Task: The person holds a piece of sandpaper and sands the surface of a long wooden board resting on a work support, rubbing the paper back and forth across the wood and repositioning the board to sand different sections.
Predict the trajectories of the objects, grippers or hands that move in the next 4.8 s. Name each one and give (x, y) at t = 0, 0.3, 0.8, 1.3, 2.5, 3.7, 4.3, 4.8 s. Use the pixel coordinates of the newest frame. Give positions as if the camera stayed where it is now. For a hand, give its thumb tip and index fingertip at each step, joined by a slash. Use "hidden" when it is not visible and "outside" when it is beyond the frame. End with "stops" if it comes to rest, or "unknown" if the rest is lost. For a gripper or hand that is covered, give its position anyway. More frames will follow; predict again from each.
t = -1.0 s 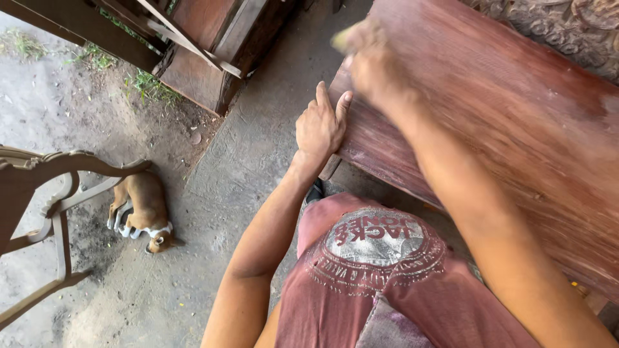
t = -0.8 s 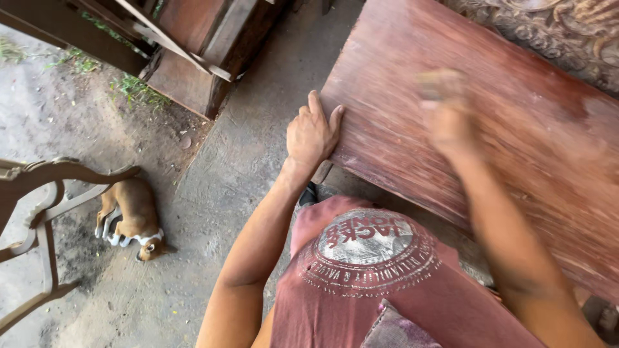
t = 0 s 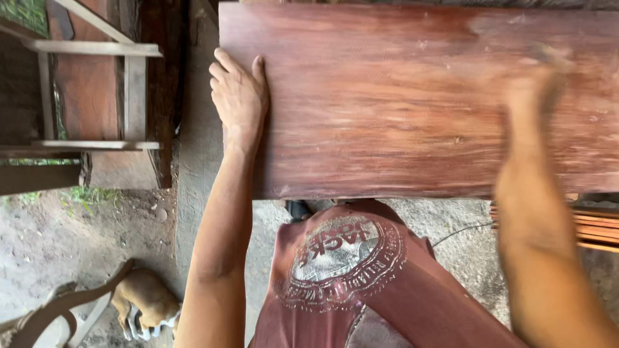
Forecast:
folded piece of sandpaper: (546, 55) (312, 53) (278, 24) (535, 26) (429, 24) (450, 81) (516, 26) (462, 49)
left hand: (258, 58)/(210, 52) (247, 56)/(214, 45) (246, 60)/(217, 52) (251, 64)/(220, 54) (252, 46)/(221, 46) (343, 82)/(325, 64) (350, 49)/(323, 30) (357, 42)/(330, 19)
right hand: (517, 51)/(529, 43) (323, 60)/(322, 44) (283, 34)/(282, 19) (505, 38)/(519, 27) (423, 33)/(420, 15) (452, 94)/(444, 76) (502, 43)/(495, 25) (462, 64)/(454, 48)

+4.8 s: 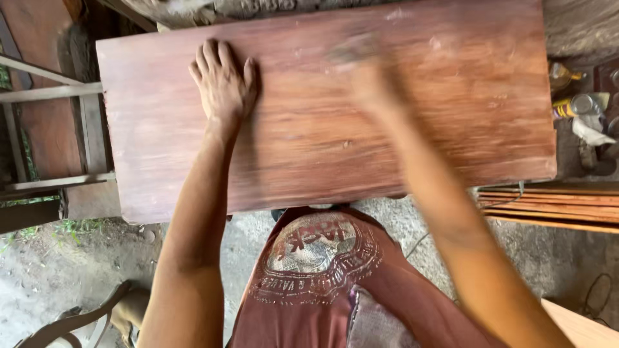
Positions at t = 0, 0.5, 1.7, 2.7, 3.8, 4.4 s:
folded piece of sandpaper: (352, 50) (422, 52) (322, 60) (326, 45) (490, 8) (287, 73)
right hand: (356, 65)/(345, 51) (412, 66)/(402, 52) (341, 65)/(330, 54) (338, 44)/(327, 35) (514, 8)/(510, 5) (313, 87)/(309, 81)

